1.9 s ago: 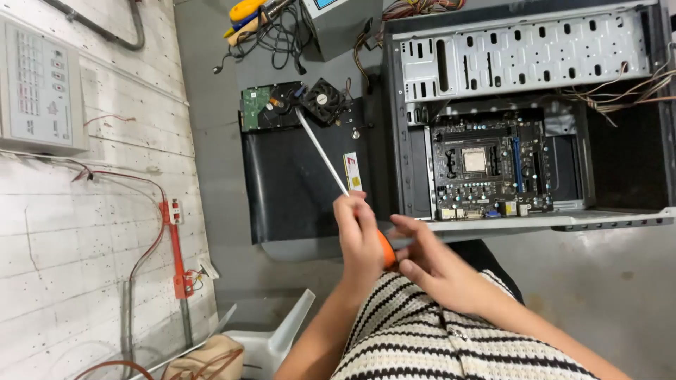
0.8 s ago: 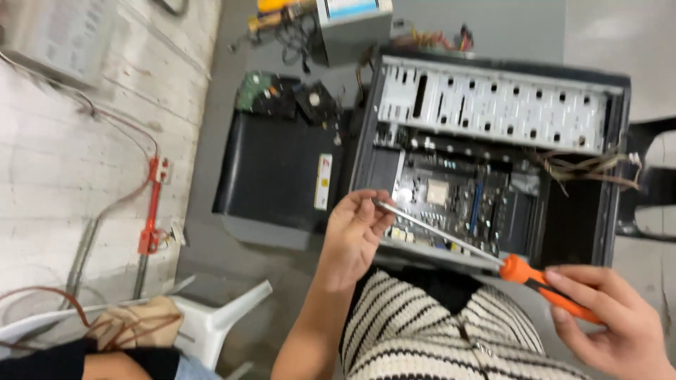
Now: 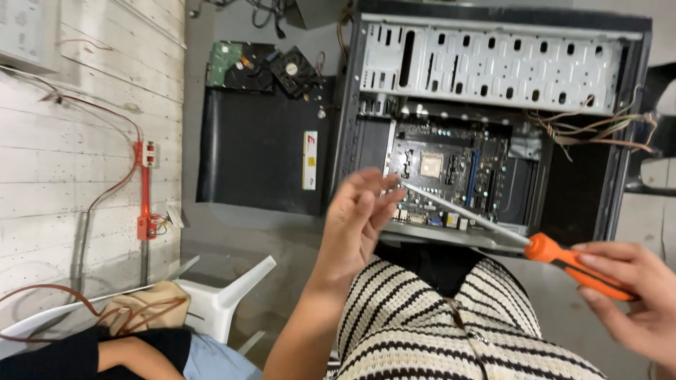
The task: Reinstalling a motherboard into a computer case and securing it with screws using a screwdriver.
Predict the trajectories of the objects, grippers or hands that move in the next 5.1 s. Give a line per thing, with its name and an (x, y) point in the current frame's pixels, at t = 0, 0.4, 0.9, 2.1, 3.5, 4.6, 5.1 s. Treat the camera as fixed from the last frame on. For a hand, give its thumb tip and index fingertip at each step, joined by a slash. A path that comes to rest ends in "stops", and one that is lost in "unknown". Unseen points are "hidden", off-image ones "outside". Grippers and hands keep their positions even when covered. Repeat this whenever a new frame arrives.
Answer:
orange-handled screwdriver: (528, 244) (527, 214) (551, 219) (482, 214) (407, 218) stops
left hand: (371, 198)/(380, 175) (359, 198)/(362, 193) (371, 220)/(370, 213) (386, 202)/(391, 197) stops
right hand: (586, 289)/(585, 257) (585, 252)/(589, 227) (598, 235)/(606, 216) (449, 253)/(445, 231) (399, 244)/(389, 225) stops

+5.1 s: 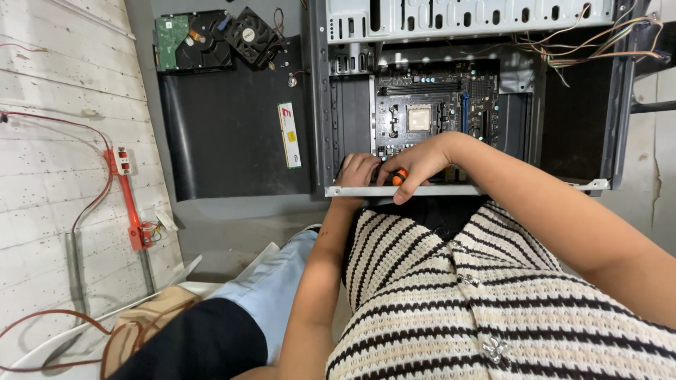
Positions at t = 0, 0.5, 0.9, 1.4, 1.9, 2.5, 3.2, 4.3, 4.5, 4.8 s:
orange-handled screwdriver: (399, 177) (403, 177) (406, 180) (405, 180) (404, 181) (405, 182) (405, 168) (425, 148) (420, 151) (417, 155)
right hand: (395, 205)/(384, 184) (400, 204)/(387, 184) (402, 201)/(389, 183) (403, 205)/(389, 183) (401, 204)/(389, 184) (403, 207)/(389, 187) (394, 191)/(382, 171) (445, 166)/(460, 135) (436, 171)/(452, 141) (431, 171)/(447, 145)

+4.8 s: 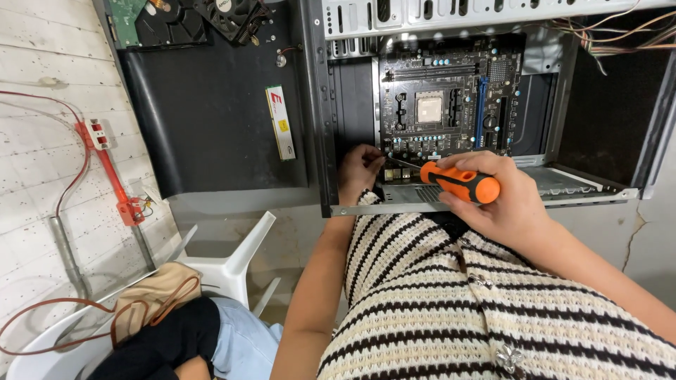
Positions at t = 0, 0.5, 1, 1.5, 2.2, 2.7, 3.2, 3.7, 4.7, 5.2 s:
orange-handled screwdriver: (431, 173) (423, 172) (434, 163) (445, 158) (434, 173) (434, 177) (432, 181) (431, 182) (431, 180) (424, 178)
left hand: (383, 157)/(379, 152) (382, 160)/(380, 154) (375, 185)/(385, 162) (390, 202)/(388, 165) (391, 193)/(388, 168) (391, 191)/(389, 166) (390, 192)/(389, 167) (391, 192)/(389, 167) (388, 195)/(389, 168) (389, 189)/(388, 169)
right hand: (446, 191)/(466, 165) (439, 212)/(442, 194) (459, 194)/(471, 163) (481, 189)/(498, 165) (466, 208)/(474, 182) (461, 215)/(475, 198) (457, 223)/(473, 207) (456, 225)/(473, 212) (455, 221)/(468, 208) (458, 221)/(456, 193)

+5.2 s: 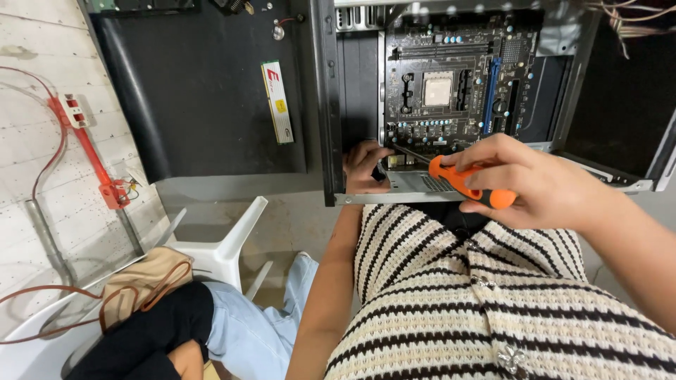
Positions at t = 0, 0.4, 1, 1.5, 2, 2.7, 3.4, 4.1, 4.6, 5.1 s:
orange-handled screwdriver: (437, 167) (437, 166) (438, 165) (441, 165) (444, 153) (492, 159) (503, 122) (493, 119) (492, 120) (490, 128)
left hand: (390, 175)/(390, 153) (389, 175)/(389, 154) (389, 173)/(392, 153) (389, 176)/(392, 153) (389, 175)/(392, 152) (391, 184)/(382, 141) (382, 147)/(385, 143) (364, 143)/(392, 152) (366, 142)/(368, 145) (374, 146)/(378, 138)
right hand: (472, 214)/(473, 184) (476, 203)/(475, 180) (470, 213)/(473, 186) (475, 210)/(479, 184) (472, 204)/(481, 163) (564, 190)/(555, 146) (557, 170)/(547, 137) (534, 163)/(541, 135) (537, 164)/(544, 132) (540, 171)/(545, 127)

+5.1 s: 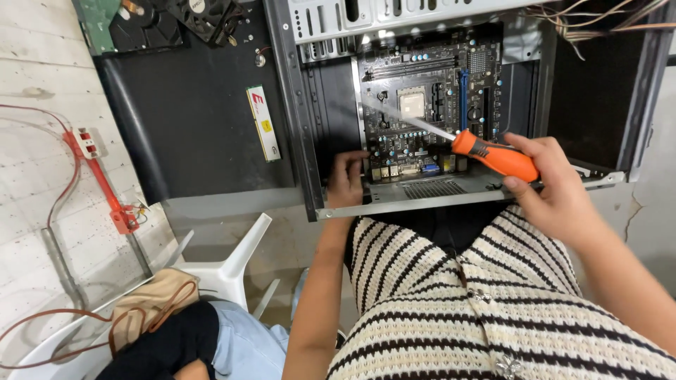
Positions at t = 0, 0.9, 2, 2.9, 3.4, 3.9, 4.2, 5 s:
orange-handled screwdriver: (459, 140) (526, 87) (563, 73) (658, 45) outside (323, 208) (224, 167) (256, 100)
left hand: (357, 162)/(361, 155) (418, 59)/(411, 60) (391, 70)/(408, 47) (394, 166)/(392, 165) (384, 157)/(386, 162) (312, 204)/(330, 216) (227, 180)/(230, 184) (266, 112)/(263, 118)
right hand: (508, 178)/(510, 137) (548, 159)/(577, 113) (582, 145)/(606, 108) (637, 117)/outside (665, 148)/outside (311, 269)/(328, 229) (401, 251)/(410, 239) (392, 201)/(387, 169)

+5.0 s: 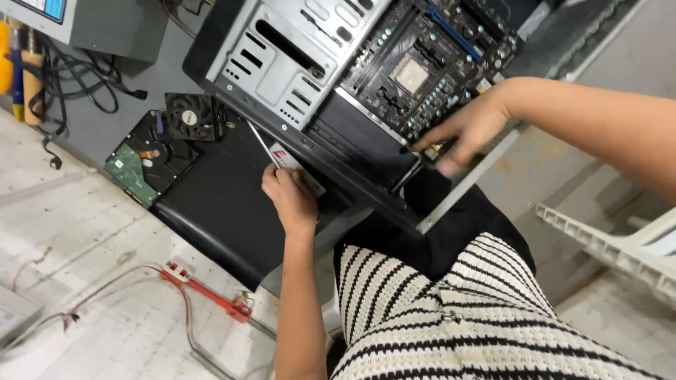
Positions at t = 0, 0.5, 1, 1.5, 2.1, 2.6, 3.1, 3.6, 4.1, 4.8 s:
orange-handled screwdriver: (278, 168) (283, 184) stops
black motherboard: (428, 70) (428, 70) (428, 70) (428, 70) (428, 70) (428, 70) (428, 70) (428, 70) (428, 65) (420, 35)
left hand: (292, 172)/(292, 178) (383, 194)/(391, 194) (409, 103)/(407, 113) (427, 172)/(428, 176) (422, 194)/(423, 200) (423, 192)/(422, 198) (415, 210)/(422, 208) (418, 199)/(421, 203) (369, 92)/(383, 95) (365, 65)/(384, 71)
right hand: (449, 178)/(422, 150) (447, 136)/(434, 148) (453, 135)/(443, 145) (437, 131)/(435, 149) (453, 140)/(444, 158) (444, 136)/(432, 146) (439, 151)/(425, 153) (428, 134)/(425, 139) (473, 25)/outside outside

